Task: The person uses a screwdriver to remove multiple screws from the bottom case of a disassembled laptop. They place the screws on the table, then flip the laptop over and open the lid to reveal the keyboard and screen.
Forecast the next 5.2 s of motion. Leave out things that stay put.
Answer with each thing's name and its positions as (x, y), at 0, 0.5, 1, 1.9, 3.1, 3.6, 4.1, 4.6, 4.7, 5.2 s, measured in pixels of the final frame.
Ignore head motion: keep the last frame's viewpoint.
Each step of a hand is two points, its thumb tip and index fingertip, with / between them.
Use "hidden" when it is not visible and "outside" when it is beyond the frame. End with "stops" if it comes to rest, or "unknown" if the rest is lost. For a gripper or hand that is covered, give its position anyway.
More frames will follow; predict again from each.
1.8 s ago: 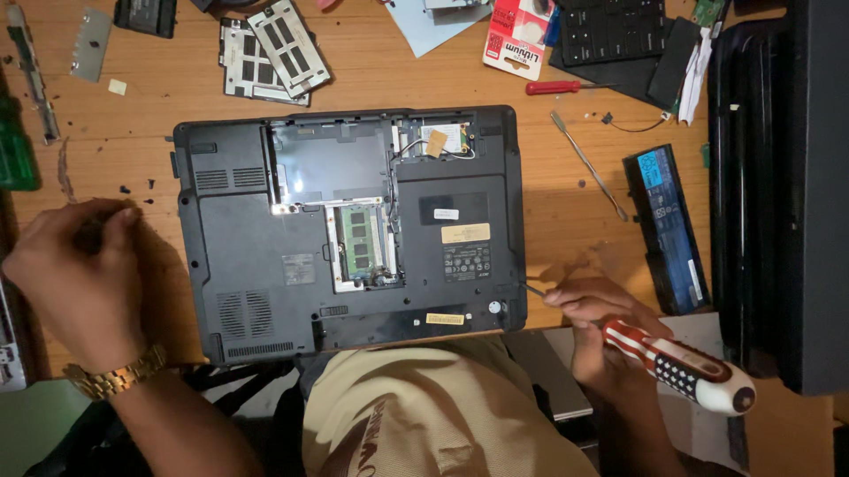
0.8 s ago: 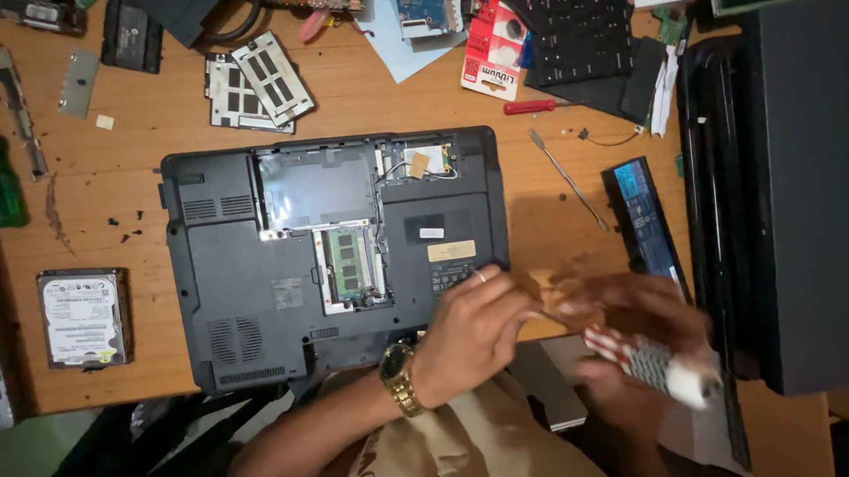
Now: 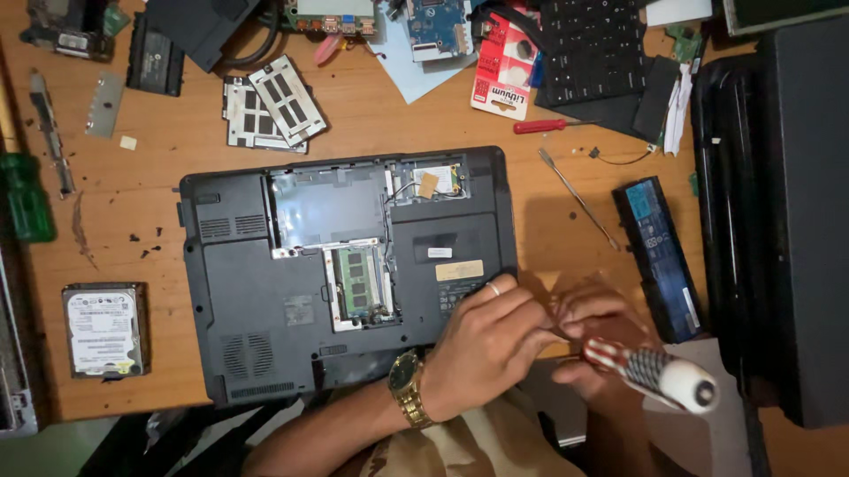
stars-and-stripes screwdriver: (629, 366) (633, 392) (646, 388) (686, 349) (707, 185) (628, 185) (578, 203) (593, 175) (596, 165) (560, 146)
small black screw: hidden hidden hidden hidden (162, 211) (140, 201) stops
left hand: (545, 335)/(542, 329) (540, 333)/(532, 332) (536, 333)/(537, 325) (531, 364)/(503, 314) (140, 226)/(127, 233) (148, 218)/(136, 210) (478, 173)/(496, 147) (491, 182)/(507, 160) (495, 175)/(505, 157) (535, 171)/(514, 151)
right hand: (554, 370)/(560, 318) (565, 365)/(566, 333) (574, 360)/(552, 339) (600, 331)/(605, 310) (630, 177)/(612, 170) (573, 169)/(540, 175) (524, 182)/(531, 166) (555, 190)/(596, 140) (583, 176)/(581, 129) (518, 166)/(534, 145)

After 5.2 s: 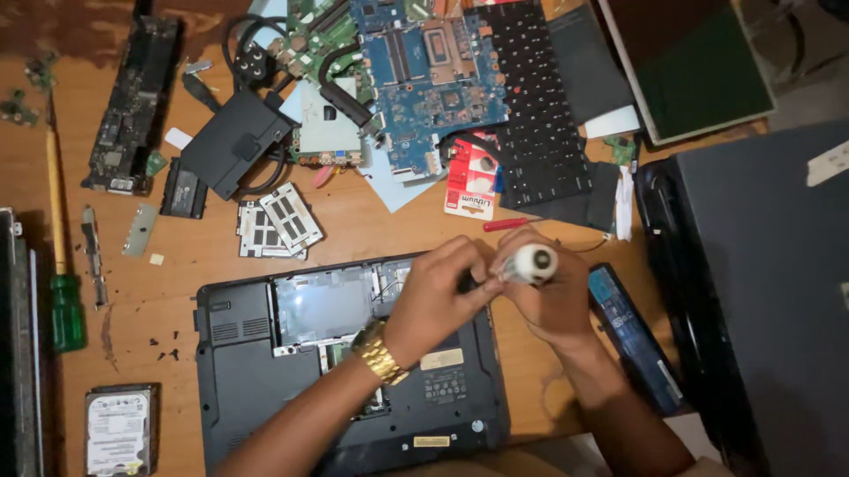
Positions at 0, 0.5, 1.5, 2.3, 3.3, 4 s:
stars-and-stripes screwdriver: (520, 265) (517, 267) (542, 255) (622, 246) (567, 201) (550, 187)
left hand: (501, 286)/(483, 271) (504, 291)/(497, 269) (501, 299)/(473, 283) (186, 305)/(183, 326) (487, 239)/(490, 223) (487, 221)/(501, 215)
right hand: (490, 282)/(499, 265) (488, 275)/(488, 257) (513, 269)/(519, 259) (564, 248)/(569, 241) (520, 222)/(515, 213) (519, 209)/(519, 208)

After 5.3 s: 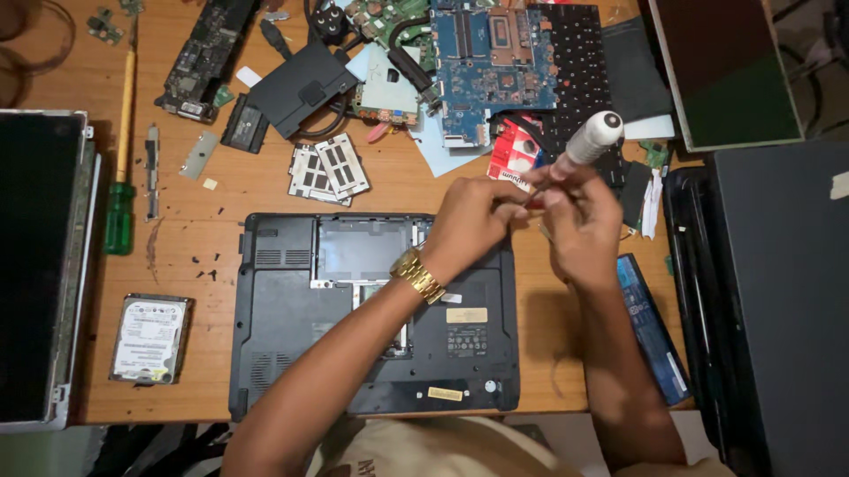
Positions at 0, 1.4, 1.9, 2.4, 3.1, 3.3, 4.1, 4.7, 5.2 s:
stars-and-stripes screwdriver: (570, 159) (667, 159) (685, 179) (618, 177) (553, 165) (535, 161) (586, 174) (534, 175) (439, 148)
left hand: (526, 212)/(525, 201) (516, 217)/(520, 209) (499, 214)/(495, 204) (217, 211)/(208, 208) (244, 215)/(244, 209) (309, 223)/(302, 211) (328, 245)/(311, 215) (286, 214)/(284, 204) (264, 212)/(268, 201)
right hand: (547, 190)/(546, 166) (592, 190)/(598, 178) (609, 194)/(618, 182) (549, 200)/(568, 183) (503, 188)/(517, 171) (482, 189)/(496, 167) (537, 183)/(563, 154) (487, 186)/(497, 169) (384, 183)/(394, 177)

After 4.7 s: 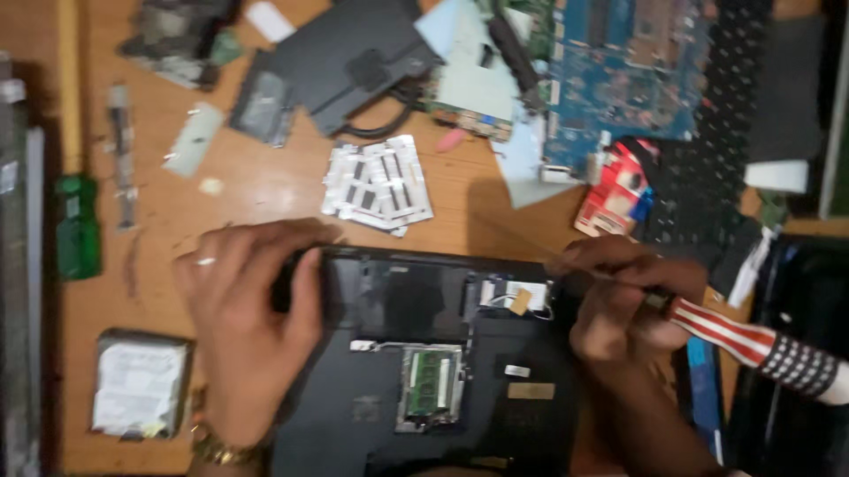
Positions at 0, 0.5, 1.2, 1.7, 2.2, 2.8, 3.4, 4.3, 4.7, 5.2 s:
stars-and-stripes screwdriver: (696, 318) (574, 250) (707, 290) (715, 356) (659, 338) (638, 338) (583, 285) (672, 307) (832, 393) outside
black laptop: (424, 374) (411, 382) (425, 391) (426, 388) (429, 366) stops
left hand: (310, 258)/(308, 241) (279, 258)/(285, 242) (300, 257)/(297, 251) (297, 255)/(291, 253) (441, 352)/(444, 334) (558, 337)/(537, 319) (564, 332)/(524, 315) (567, 351)/(565, 330) (551, 359)/(565, 324) (267, 304)/(274, 269)
right hand: (615, 297)/(630, 265) (471, 269)/(481, 246) (636, 298)/(623, 285) (623, 347)/(615, 328) (592, 322)/(578, 326) (543, 329)/(562, 315) (556, 327)/(584, 313) (577, 332)/(589, 310) (682, 354)/(697, 348) (752, 366)/(737, 347)

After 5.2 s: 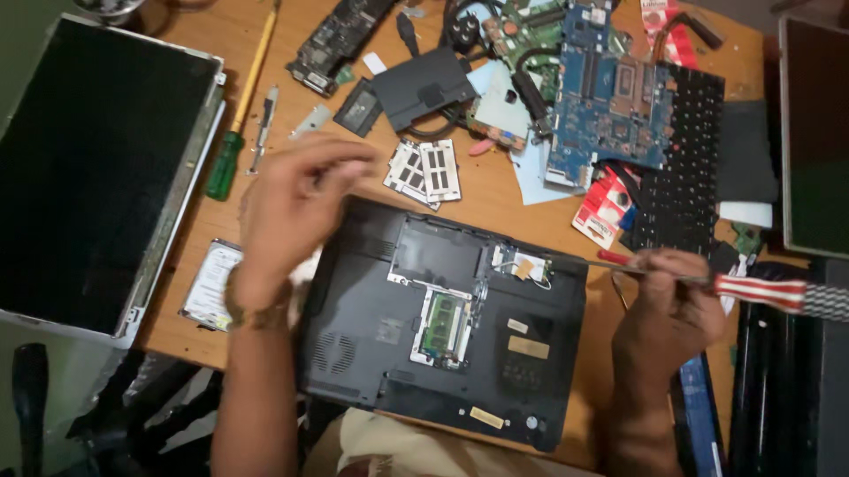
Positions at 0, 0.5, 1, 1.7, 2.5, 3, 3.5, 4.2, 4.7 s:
stars-and-stripes screwdriver: (730, 286) (584, 215) (471, 171) (407, 221) (555, 342) (695, 403) (633, 402) (642, 380) (656, 369)
black laptop: (443, 322) (443, 322) (443, 322) (443, 322) (443, 322) (443, 322) (447, 309) (444, 296) (445, 289)
left hand: (365, 176)/(370, 164) (282, 202)/(277, 205) (268, 203)/(267, 201) (261, 234)/(263, 225) (368, 404)/(301, 324) (386, 403)/(314, 328) (385, 405)/(320, 335) (356, 385)/(318, 345) (341, 377)/(318, 343)
right hand: (650, 263)/(645, 261) (521, 217)/(516, 211) (413, 194)/(406, 193) (366, 249)/(354, 251) (496, 325)/(506, 324) (653, 391)/(646, 374) (606, 379)/(607, 350) (608, 354)/(600, 348) (621, 344)/(616, 345)

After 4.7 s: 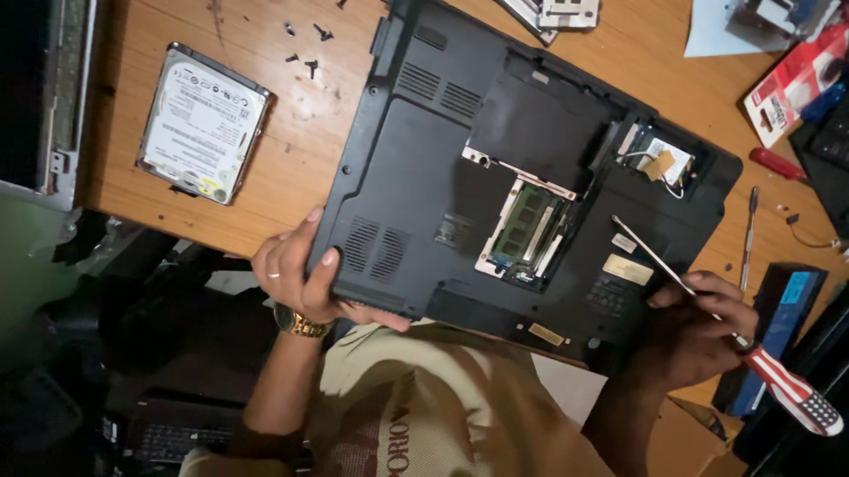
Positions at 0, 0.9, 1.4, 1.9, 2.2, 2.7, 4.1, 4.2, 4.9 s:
stars-and-stripes screwdriver: (753, 354) (802, 419) (602, 397) (549, 366) (526, 381) (512, 425) (513, 347) (524, 369) (535, 390)
black laptop: (524, 199) (517, 226) (510, 310) (542, 363) stops
left hand: (357, 286)/(327, 244) (402, 312)/(327, 250) (409, 335)/(319, 277) (390, 333)/(390, 310) (431, 334)/(446, 328) (446, 323)/(449, 326) (459, 336)/(465, 316) (460, 332)/(450, 306) (450, 345)/(446, 338)
right hand: (723, 312)/(705, 301) (762, 404)/(714, 356) (508, 359)/(505, 359) (493, 345)/(478, 353) (486, 369)/(466, 375) (463, 453)/(512, 410) (476, 353)/(460, 347) (470, 374)/(464, 348) (483, 385)/(469, 374)

